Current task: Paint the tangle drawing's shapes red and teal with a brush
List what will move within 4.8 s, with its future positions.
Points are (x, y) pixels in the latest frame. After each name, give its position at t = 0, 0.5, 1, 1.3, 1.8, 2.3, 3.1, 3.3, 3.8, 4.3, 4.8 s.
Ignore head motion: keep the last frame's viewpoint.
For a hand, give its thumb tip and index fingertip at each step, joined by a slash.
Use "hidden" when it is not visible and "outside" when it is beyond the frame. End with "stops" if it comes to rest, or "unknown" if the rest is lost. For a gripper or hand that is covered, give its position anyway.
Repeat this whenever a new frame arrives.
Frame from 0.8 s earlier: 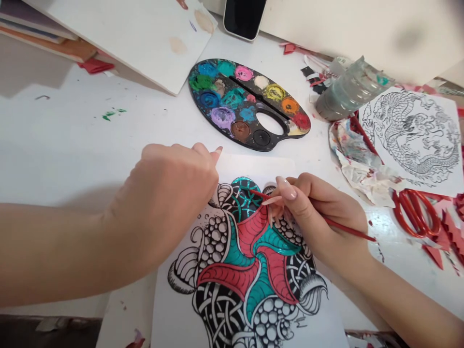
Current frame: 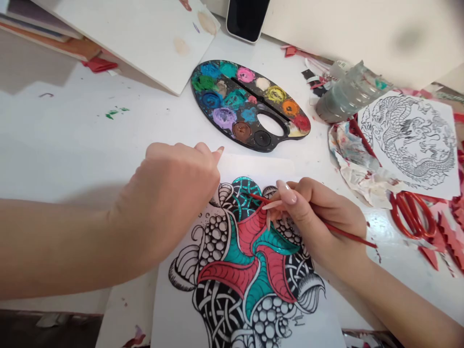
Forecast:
thin red paintbrush: (307, 217) (308, 219) (308, 222) (306, 222) (306, 221) (306, 226) (307, 234) (307, 233) (303, 234) stops
left hand: (211, 153)/(191, 185) (214, 151)/(192, 185) (213, 151)/(192, 186) (209, 153)/(186, 185) (210, 155)/(185, 185) (211, 153)/(190, 185) (209, 154)/(180, 181) (210, 153)/(180, 181) (214, 152)/(192, 185) (214, 152)/(186, 183) (209, 153)/(182, 183)
right hand: (270, 191)/(287, 226) (267, 193)/(289, 229) (266, 196)/(290, 233) (266, 197)/(288, 232) (266, 195)/(284, 228) (265, 201)/(291, 232) (261, 209)/(289, 237) (261, 208)/(292, 238) (262, 210)/(276, 242) (260, 212)/(273, 245) (260, 212)/(271, 244)

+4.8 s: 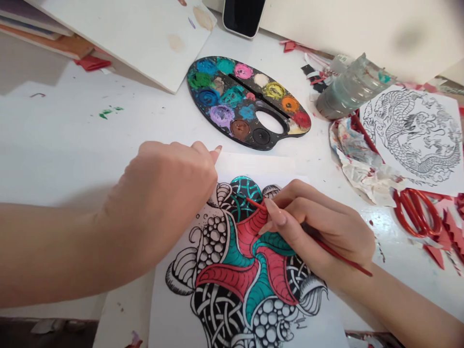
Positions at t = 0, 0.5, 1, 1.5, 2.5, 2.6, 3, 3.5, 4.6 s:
thin red paintbrush: (304, 234) (306, 235) (307, 237) (309, 236) (313, 226) (324, 211) (327, 194) (319, 76) (317, 77)
left hand: (207, 152)/(180, 184) (209, 151)/(184, 184) (258, 185)/(224, 168) (210, 154)/(186, 184) (205, 152)/(185, 185) (207, 151)/(187, 184) (207, 153)/(189, 180) stops
right hand: (259, 212)/(271, 245) (261, 212)/(276, 247) (259, 211)/(274, 244) (261, 208)/(277, 242) (269, 196)/(280, 233) (287, 179)/(287, 221) (333, 156)/(301, 182) outside/(280, 85) outside/(292, 86)

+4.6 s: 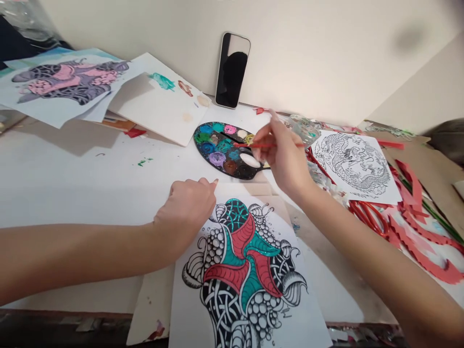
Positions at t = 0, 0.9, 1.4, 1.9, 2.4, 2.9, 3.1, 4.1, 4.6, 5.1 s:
thin red paintbrush: (265, 145) (278, 216) (281, 219) (283, 217) (283, 215) (285, 214) (283, 215) (281, 207) (281, 209) (284, 213)
left hand: (207, 183)/(193, 204) (210, 187)/(189, 205) (206, 192)/(188, 207) (208, 190)/(187, 206) (207, 189)/(187, 208) (208, 188)/(188, 208) (211, 184)/(190, 207) (207, 192)/(188, 208) stops
right hand: (261, 103)/(255, 147) (247, 199)/(267, 226) (247, 201)/(269, 220) (246, 200)/(264, 223) (243, 194)/(260, 222) (244, 196)/(263, 222) (243, 197)/(263, 222) (244, 196)/(279, 211) (245, 197)/(276, 211) (249, 203)/(277, 211)

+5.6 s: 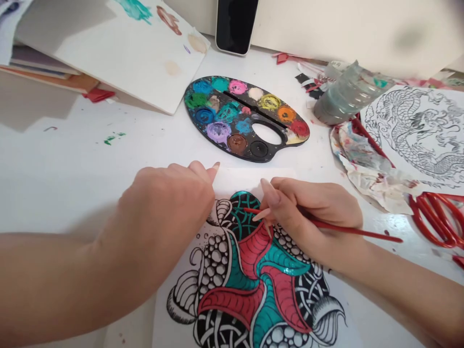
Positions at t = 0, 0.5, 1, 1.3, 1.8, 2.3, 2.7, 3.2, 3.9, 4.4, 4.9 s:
thin red paintbrush: (319, 224) (316, 228) (317, 234) (317, 233) (323, 234) (327, 232) (310, 215) (309, 218) (312, 220) (316, 220) (332, 205)
left hand: (200, 176)/(177, 195) (203, 178)/(176, 200) (205, 175)/(178, 202) (205, 177)/(175, 201) (203, 180)/(176, 202) (202, 178)/(177, 200) (204, 177)/(174, 201) (203, 180)/(174, 201) (206, 179)/(178, 202) (205, 178)/(177, 202) (209, 173)/(180, 198)
right hand: (254, 191)/(294, 229) (253, 196)/(308, 229) (257, 204)/(304, 236) (259, 204)/(308, 235) (261, 202)/(318, 230) (256, 199)/(306, 230) (250, 188)/(289, 225) (251, 192)/(290, 224) (253, 195)/(297, 226) (257, 195)/(299, 225) (262, 172)/(303, 215)

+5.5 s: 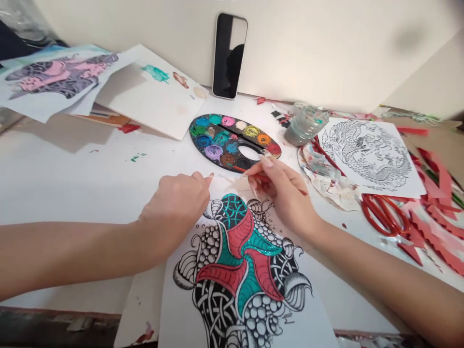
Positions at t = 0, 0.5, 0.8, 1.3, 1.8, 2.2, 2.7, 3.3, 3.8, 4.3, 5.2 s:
thin red paintbrush: (271, 178) (243, 99) (240, 113) (252, 104) (253, 104) (253, 105) (256, 100) (246, 104) (249, 104) (252, 105) (270, 41)
right hand: (253, 153)/(251, 178) (225, 58)/(232, 107) (209, 66)/(226, 108) (225, 66)/(248, 107) (227, 113)/(246, 128) (227, 112)/(247, 130) (224, 86)/(248, 112) (214, 80)/(234, 115) (221, 77)/(240, 112) (222, 109)/(247, 126) outside/(243, 71)

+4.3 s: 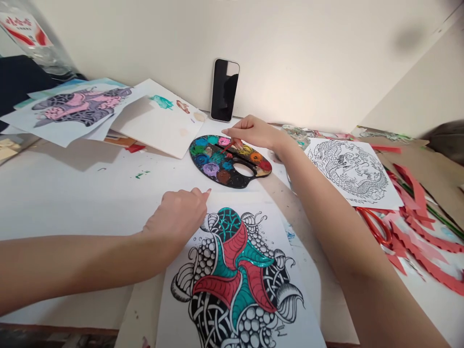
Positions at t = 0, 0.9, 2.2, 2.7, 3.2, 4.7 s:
thin red paintbrush: (244, 130) (254, 91) (263, 198) (265, 198) stops
right hand: (219, 133)/(240, 147) (235, 61)/(234, 110) (223, 197)/(258, 207) (225, 196)/(256, 208) (229, 197)/(259, 207) (227, 201)/(256, 208)

